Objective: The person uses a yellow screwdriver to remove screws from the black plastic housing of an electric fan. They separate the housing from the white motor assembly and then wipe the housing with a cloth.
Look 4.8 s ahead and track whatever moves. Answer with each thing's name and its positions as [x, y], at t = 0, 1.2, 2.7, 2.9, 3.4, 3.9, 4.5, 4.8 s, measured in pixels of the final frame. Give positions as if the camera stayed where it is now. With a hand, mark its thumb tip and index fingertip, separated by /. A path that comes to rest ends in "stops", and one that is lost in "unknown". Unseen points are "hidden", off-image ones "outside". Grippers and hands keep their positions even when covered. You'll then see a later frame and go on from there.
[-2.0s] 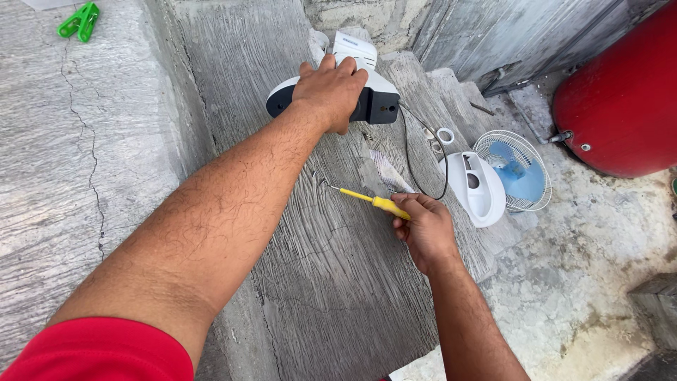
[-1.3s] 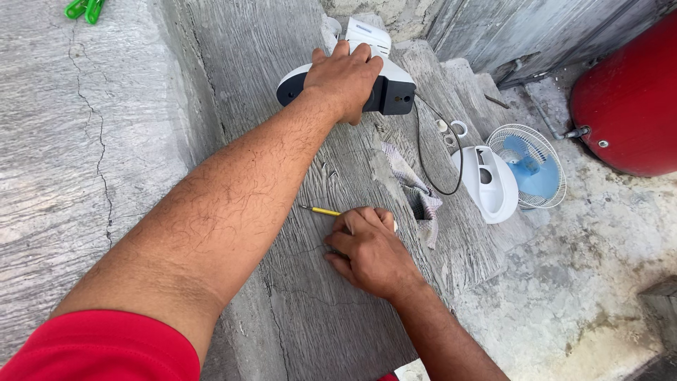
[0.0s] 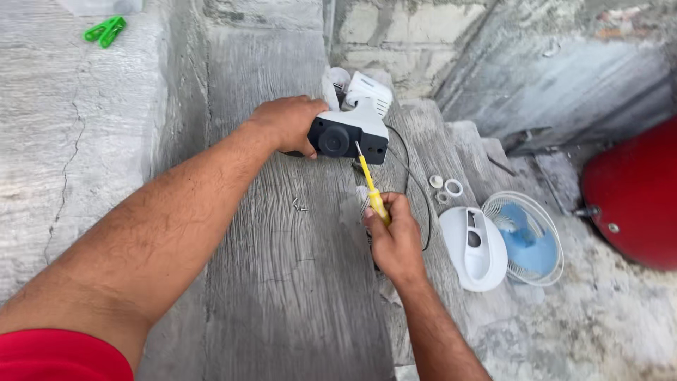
yellow screwdriver: [374, 196] [247, 167] [247, 158] [252, 157] [244, 157] [244, 154] [261, 143] [260, 145]
black plastic housing: [330, 139] [323, 130] stops
left hand: [309, 159]/[322, 115] [247, 169]/[255, 174] [255, 171]/[246, 172] [242, 179]/[246, 171] [253, 167]/[237, 172] [253, 157]/[244, 167] [253, 163]/[235, 143] [260, 152]/[237, 144]
right hand: [369, 209]/[378, 203] [333, 176]/[336, 110] [324, 152]/[331, 122] [321, 153]/[327, 115] [322, 153]/[331, 120] [321, 154]/[330, 115] stops

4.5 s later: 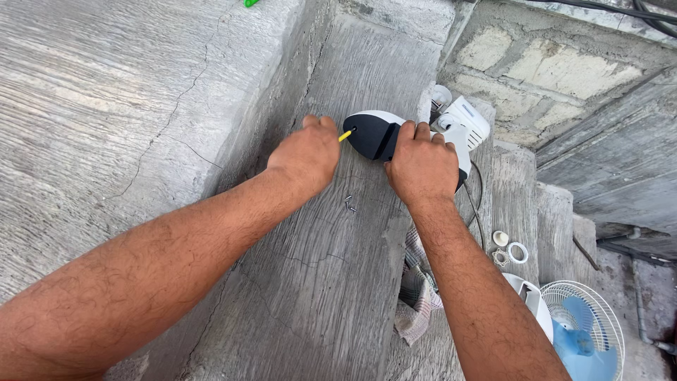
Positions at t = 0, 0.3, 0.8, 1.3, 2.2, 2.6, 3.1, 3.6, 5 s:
left hand: [326, 156]/[317, 133] [335, 148]/[318, 134] [345, 158]/[324, 129] [325, 140]/[322, 136] [318, 149]/[318, 138] [337, 144]/[318, 154] [337, 149]/[320, 149] [338, 156]/[319, 134] [331, 155]/[326, 138]

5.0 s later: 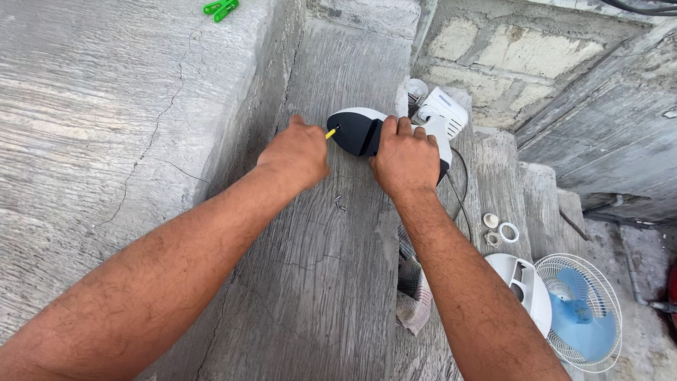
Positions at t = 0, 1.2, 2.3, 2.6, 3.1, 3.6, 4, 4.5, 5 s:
yellow screwdriver: [327, 135] [319, 137] [314, 143] [307, 154] [314, 148] stops
left hand: [314, 157]/[307, 141] [307, 144]/[299, 134] [310, 151]/[296, 139] [318, 142]/[308, 148] [320, 161]/[307, 154] [311, 137]/[307, 151] [316, 162]/[300, 148] [309, 142]/[308, 151] [311, 160]/[294, 149]

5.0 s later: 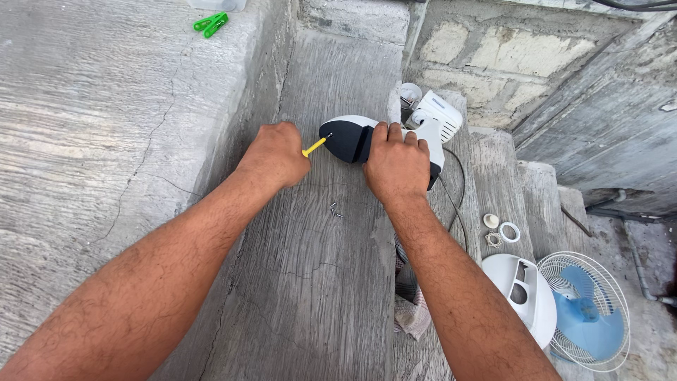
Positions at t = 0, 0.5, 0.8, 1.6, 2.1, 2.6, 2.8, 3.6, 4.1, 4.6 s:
left hand: [304, 162]/[287, 152] [310, 141]/[312, 161] [314, 168]/[293, 164] [311, 162]/[301, 157] [317, 150]/[306, 164] [303, 145]/[301, 155] [316, 163]/[294, 162] [310, 163]/[299, 152] [312, 165]/[299, 157] [306, 154]/[303, 165]

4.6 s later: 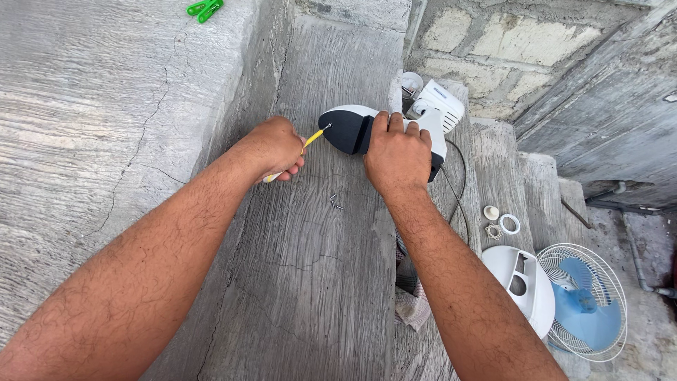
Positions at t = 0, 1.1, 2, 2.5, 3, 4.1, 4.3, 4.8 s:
yellow screwdriver: [299, 150] [288, 153] [295, 164] [285, 190] [283, 203] [315, 206] stops
black plastic housing: [372, 135] [377, 136] [378, 140] [382, 143] [382, 143] [382, 156] [381, 157] [376, 156]
white fan motor assembly: [432, 121] [431, 122] [425, 123] [425, 124] [425, 124] [428, 139] stops
small metal screw: [329, 125] [327, 119] [345, 141] [341, 180] [341, 202] stops
left hand: [304, 143]/[301, 154] [304, 144]/[304, 158] [312, 157]/[311, 171] [303, 192]/[300, 202] [295, 190]/[290, 194] [391, 157]/[397, 150] stops
right hand: [383, 146]/[390, 117] [370, 160]/[391, 115] [356, 157]/[366, 127] [344, 187]/[343, 177] [358, 195]/[355, 187] [421, 197]/[440, 159] stops

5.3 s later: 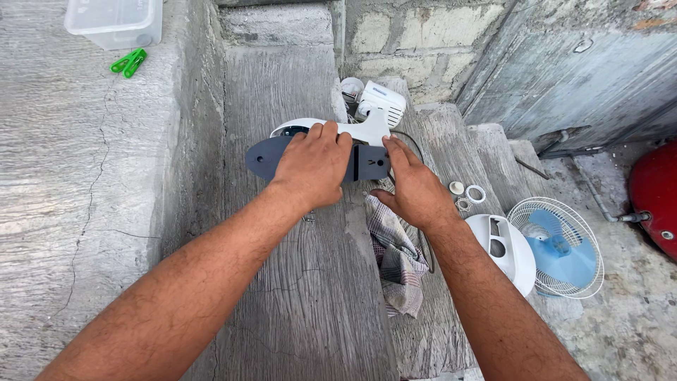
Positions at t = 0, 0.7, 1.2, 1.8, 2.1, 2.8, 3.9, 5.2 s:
black plastic housing: [317, 161] [304, 133] [361, 167] [372, 265] [324, 260] [401, 294] [398, 298] [377, 110]
white fan motor assembly: [372, 127] [369, 129] [391, 138] [391, 138] [384, 130] [436, 143] [416, 188] [432, 247]
checked cloth: [397, 257] [397, 257] [397, 257] [397, 257] [397, 257] [397, 257] [415, 310] [411, 181]
left hand: [331, 185]/[336, 148] [297, 117]/[331, 109] [358, 162]/[379, 145] [365, 254]/[384, 234] [315, 248]/[334, 224] [408, 281]/[413, 276] [408, 288]/[407, 283] [373, 100]/[404, 95]
right hand: [371, 197]/[389, 136] [369, 186]/[394, 132] [415, 184]/[423, 170] [416, 200]/[421, 189] [363, 134]/[352, 151] [468, 152]/[453, 161] [442, 207]/[431, 212] [407, 153]/[397, 138]

